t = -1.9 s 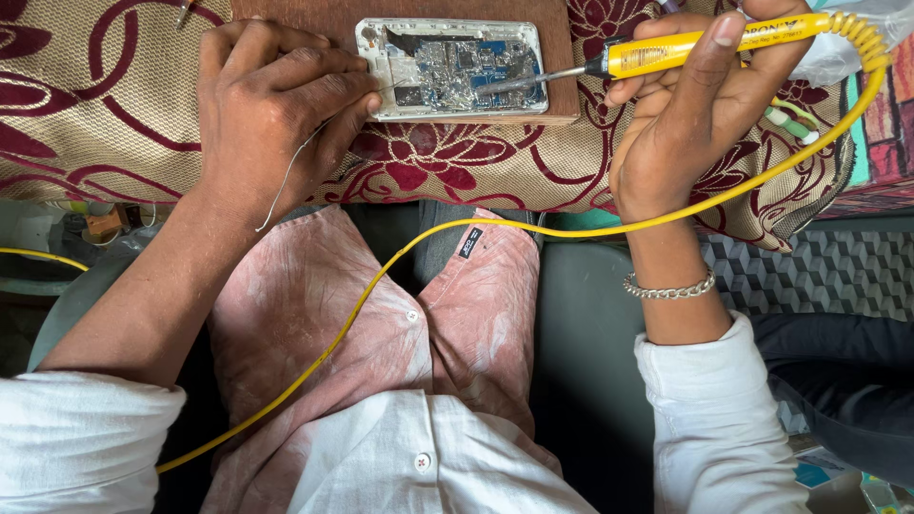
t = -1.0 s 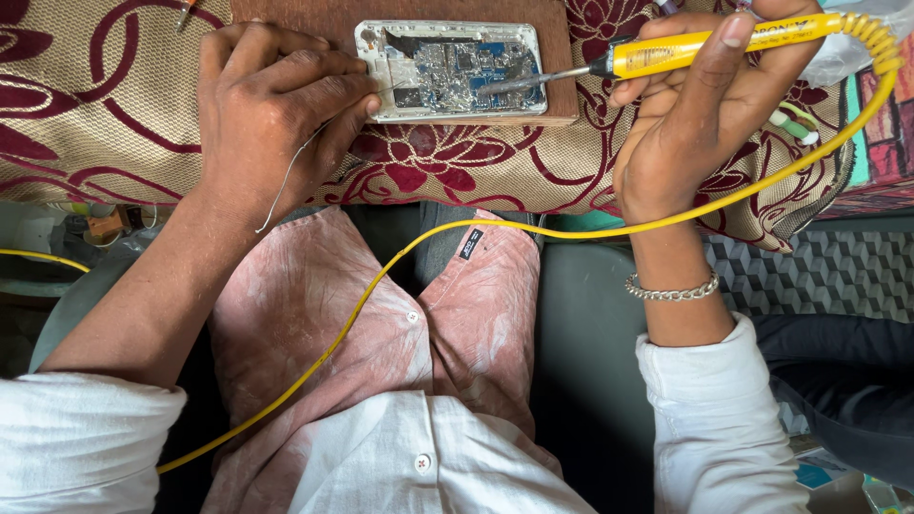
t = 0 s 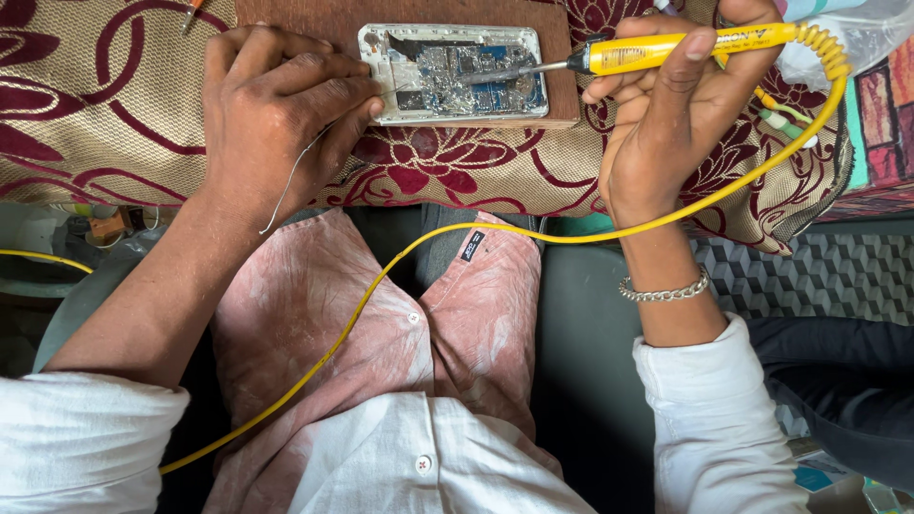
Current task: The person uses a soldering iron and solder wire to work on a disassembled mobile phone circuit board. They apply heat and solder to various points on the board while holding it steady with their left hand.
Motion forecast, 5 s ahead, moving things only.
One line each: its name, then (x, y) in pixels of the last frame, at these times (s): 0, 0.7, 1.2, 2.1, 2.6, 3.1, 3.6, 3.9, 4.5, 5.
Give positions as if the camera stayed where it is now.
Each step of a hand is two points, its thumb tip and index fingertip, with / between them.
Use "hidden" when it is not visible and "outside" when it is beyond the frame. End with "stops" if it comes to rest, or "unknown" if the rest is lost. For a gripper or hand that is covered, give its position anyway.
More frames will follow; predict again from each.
right hand: (705, 50)/(719, 14) (693, 31)/(708, 10) (680, 21)/(707, 2) (676, 15)/(700, 13) (684, 38)/(683, 42) (693, 36)/(685, 31) (705, 39)/(687, 34) (698, 37)/(687, 32) (697, 32)/(686, 32) (718, 37)/(703, 19)

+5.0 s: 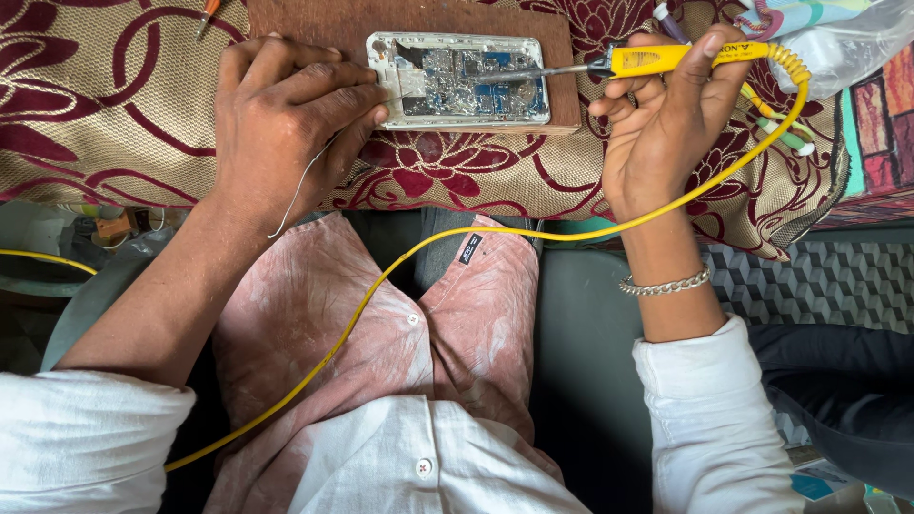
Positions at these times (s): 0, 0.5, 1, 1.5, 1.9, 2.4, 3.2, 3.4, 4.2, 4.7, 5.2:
yellow soldering iron: (650, 60) (640, 60) (648, 62) (635, 61) (642, 58) (632, 61) (641, 60) (644, 58) (636, 63) (630, 60) (628, 61)
right hand: (718, 47)/(703, 29) (700, 46)/(688, 42) (717, 51)/(716, 26) (700, 41)/(683, 41) (706, 41)/(688, 39) (693, 43)/(675, 42) (710, 38)/(685, 38) (714, 39)/(696, 27) (701, 43)/(680, 43) stops

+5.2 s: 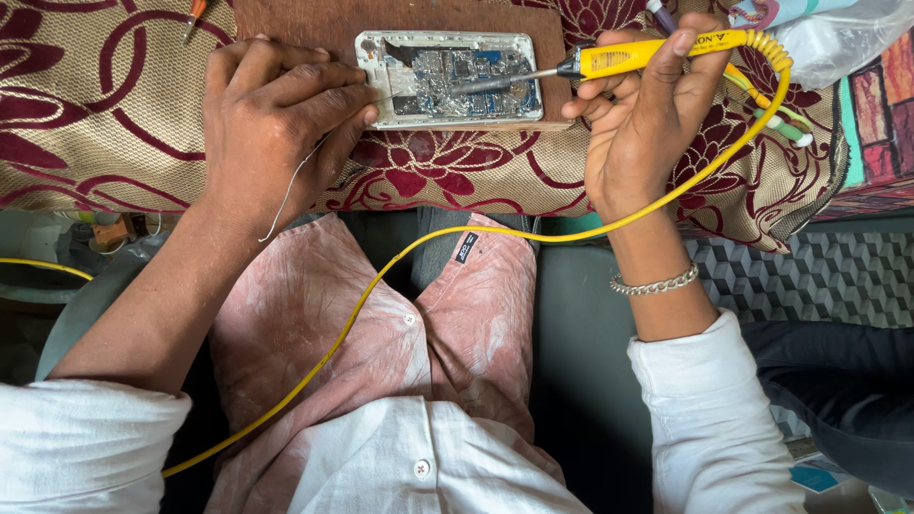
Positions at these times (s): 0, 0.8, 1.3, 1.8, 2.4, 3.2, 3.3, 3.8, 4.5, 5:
right hand: (687, 41)/(674, 34) (679, 46)/(668, 35) (681, 44)/(668, 37) (687, 45)/(676, 41) (684, 43)/(669, 40) (680, 44)/(667, 39) (680, 44)/(669, 38) (681, 47)/(670, 40) (673, 48)/(669, 33) (667, 45)/(663, 34)

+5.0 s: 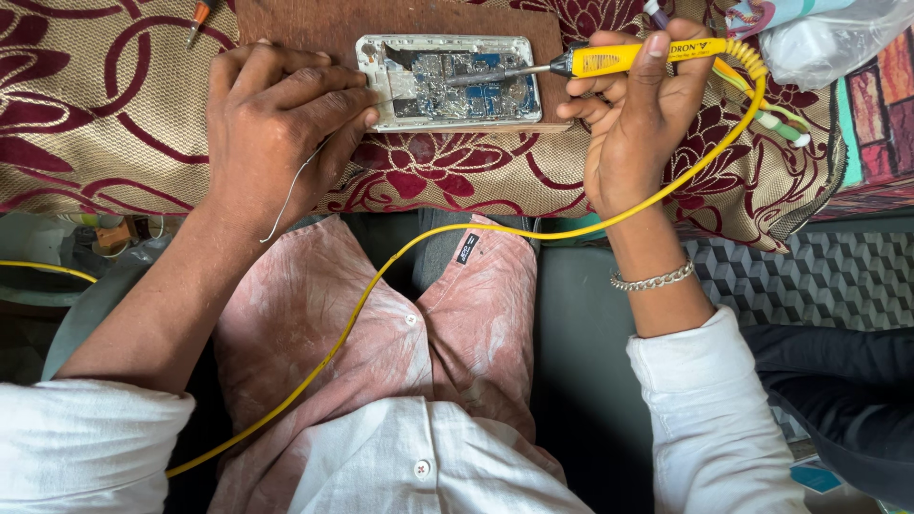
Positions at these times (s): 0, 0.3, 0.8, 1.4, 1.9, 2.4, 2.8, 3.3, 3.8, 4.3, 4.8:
right hand: (663, 45)/(660, 34) (691, 48)/(678, 28) (692, 49)/(673, 36) (679, 49)/(665, 37) (672, 50)/(660, 34) (662, 52)/(655, 35) (658, 52)/(655, 36) (638, 53)/(657, 29) (646, 51)/(663, 29) stops

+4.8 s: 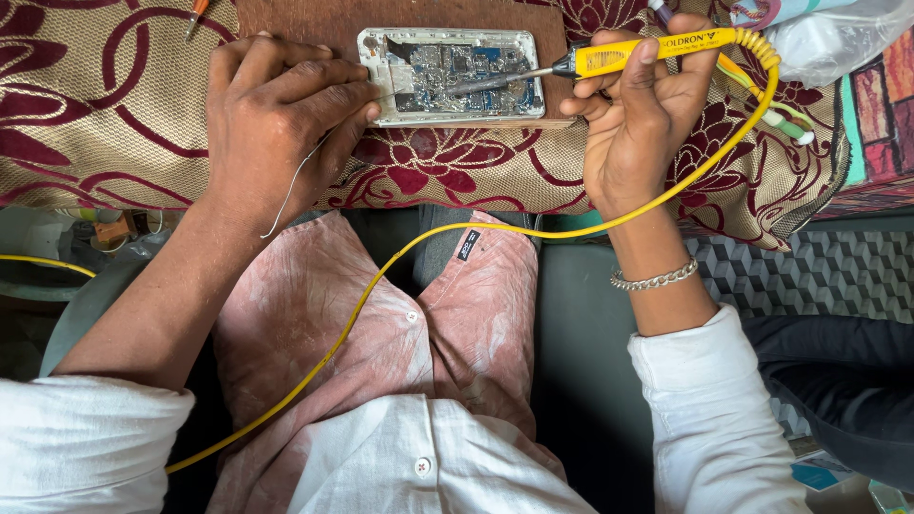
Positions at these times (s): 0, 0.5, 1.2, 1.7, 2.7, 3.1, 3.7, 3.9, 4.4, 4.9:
right hand: (651, 46)/(665, 30) (676, 41)/(685, 29) (670, 44)/(677, 31) (662, 48)/(671, 29) (649, 47)/(667, 30) (646, 48)/(666, 32) (645, 50)/(665, 34) (644, 49)/(666, 33) (641, 48)/(669, 32) (642, 48)/(672, 28)

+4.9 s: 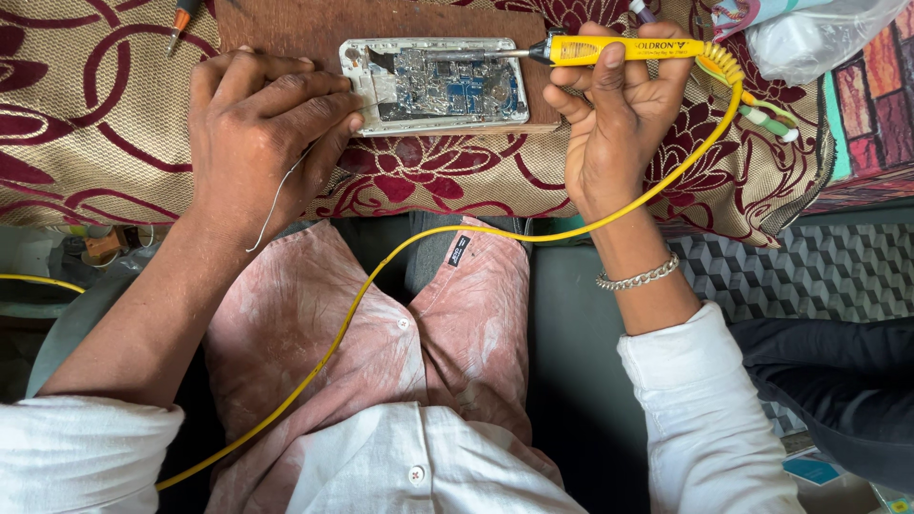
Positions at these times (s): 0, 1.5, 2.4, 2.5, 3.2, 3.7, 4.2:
right hand: (613, 51)/(642, 31) (611, 53)/(642, 30) (620, 52)/(639, 32) (621, 51)/(636, 37) (630, 50)/(632, 41) (641, 49)/(640, 43) (642, 49)/(641, 42)

